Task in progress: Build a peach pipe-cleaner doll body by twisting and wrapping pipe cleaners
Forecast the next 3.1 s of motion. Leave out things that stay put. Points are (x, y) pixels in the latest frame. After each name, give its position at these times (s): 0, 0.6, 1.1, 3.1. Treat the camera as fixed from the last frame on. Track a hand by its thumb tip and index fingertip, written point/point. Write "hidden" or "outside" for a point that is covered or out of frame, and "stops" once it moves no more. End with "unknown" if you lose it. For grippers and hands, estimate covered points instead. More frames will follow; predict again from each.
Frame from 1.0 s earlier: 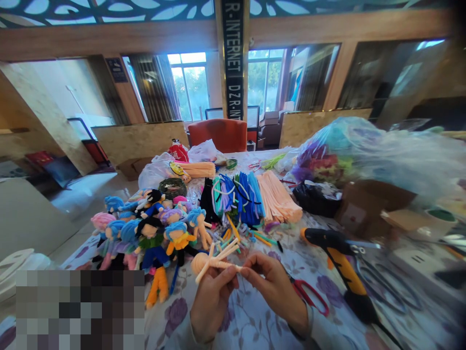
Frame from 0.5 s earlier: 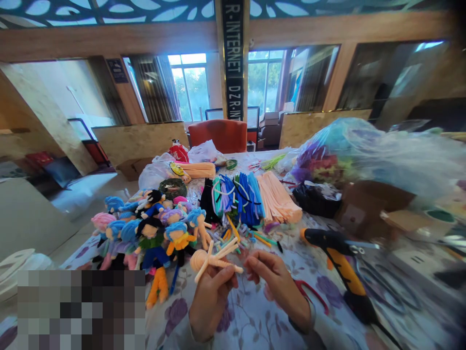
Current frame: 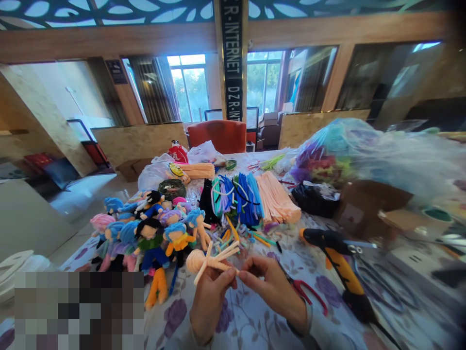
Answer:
right hand: (238, 271)/(244, 281) (237, 272)/(243, 281) (238, 274)/(244, 284) (239, 269)/(237, 274)

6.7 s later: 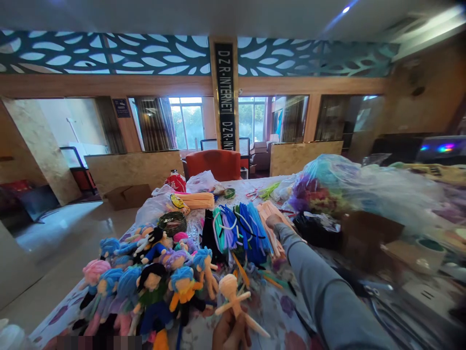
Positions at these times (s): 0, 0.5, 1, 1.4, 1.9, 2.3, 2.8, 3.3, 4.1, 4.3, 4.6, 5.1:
peach pipe-cleaner doll body: (235, 302) (236, 302) (241, 305) (248, 311) (243, 304) (237, 305) (239, 306) (244, 311) (250, 318) stops
single peach pipe cleaner: hidden hidden (275, 275) (284, 305) (308, 317) (306, 333) (313, 338) (317, 338) (327, 340) (328, 340) (329, 338) (329, 335)
left hand: (244, 312)/(247, 312) (245, 312)/(246, 303) (253, 324)/(249, 302) (259, 326)/(257, 312) (254, 315)/(255, 314) (254, 316)/(251, 318) (254, 316)/(248, 302) (261, 323)/(257, 316) (271, 331)/(269, 330) (270, 329)/(269, 325) (266, 323)/(267, 327) (266, 324)/(261, 324)

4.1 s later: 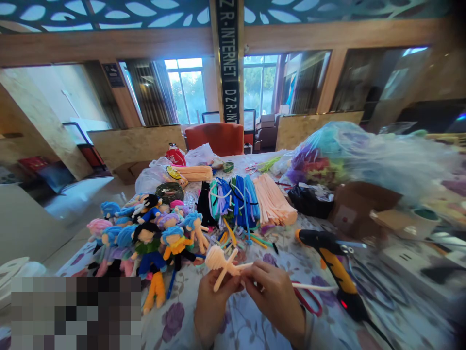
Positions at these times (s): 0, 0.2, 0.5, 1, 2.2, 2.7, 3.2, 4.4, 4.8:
peach pipe-cleaner doll body: (227, 266) (228, 266) (229, 264) (227, 266) (229, 274) (233, 278) (234, 274) (226, 263) (231, 259)
left hand: (242, 276)/(242, 276) (242, 275)/(242, 272) (238, 270)/(240, 273) (238, 271)/(235, 271) (237, 280)/(234, 282) (242, 286)/(241, 301) (240, 281)/(239, 300) (234, 266)/(237, 272) (232, 276)/(237, 265)
right hand: (245, 278)/(242, 283) (245, 277)/(241, 281) (244, 277)/(241, 280) (243, 276)/(241, 280) (245, 281)/(248, 290) (252, 284)/(250, 290) (251, 278)/(251, 286) (249, 277)/(244, 284) (250, 272)/(241, 270)

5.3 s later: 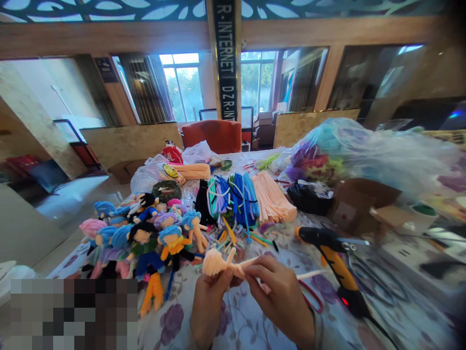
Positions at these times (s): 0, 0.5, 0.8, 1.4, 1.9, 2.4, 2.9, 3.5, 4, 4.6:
peach pipe-cleaner doll body: (226, 266) (223, 263) (227, 266) (231, 270) (232, 271) (233, 272) (234, 274) stops
single peach pipe cleaner: (294, 279) (294, 284) (295, 292) (293, 289) (291, 283) (291, 275) (291, 276) (291, 283) (291, 282) (292, 279)
left hand: (235, 268)/(240, 274) (229, 262)/(232, 268) (228, 265)/(233, 269) (234, 271)/(238, 278) (239, 275)/(240, 283) (240, 273)/(240, 278) (242, 277)/(242, 282) (239, 281)/(239, 286) (241, 284)/(238, 288) (245, 282)/(242, 285)
right hand: (250, 275)/(241, 277) (244, 274)/(239, 282) (239, 276)/(237, 285) (243, 279)/(247, 291) (244, 278)/(248, 290) (243, 280)/(249, 292) (243, 282)/(250, 291) (240, 289)/(246, 294) (238, 287)/(248, 296) (241, 285)/(248, 292)

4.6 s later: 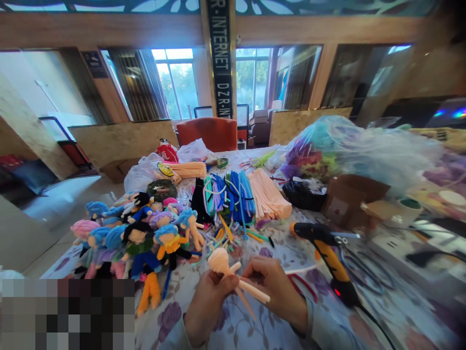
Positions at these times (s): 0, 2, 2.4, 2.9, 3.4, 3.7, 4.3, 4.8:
single peach pipe cleaner: (287, 273) (271, 252) (272, 244) (271, 247) (275, 233) (276, 236) (277, 228) (262, 226)
right hand: (237, 281)/(244, 288) (250, 257)/(242, 265) (251, 256)/(242, 267) (264, 244)/(247, 250) (245, 264)/(238, 260) (240, 270)/(239, 282) (242, 275)/(241, 280) (239, 282)/(237, 283)

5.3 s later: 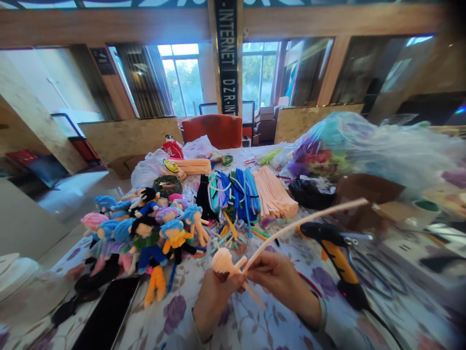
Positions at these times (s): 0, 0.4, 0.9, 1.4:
single peach pipe cleaner: (292, 226) (308, 296) (258, 315) (268, 310)
left hand: (244, 273)/(243, 285) (243, 271)/(243, 275) (242, 270)/(242, 277) (241, 267)/(245, 274)

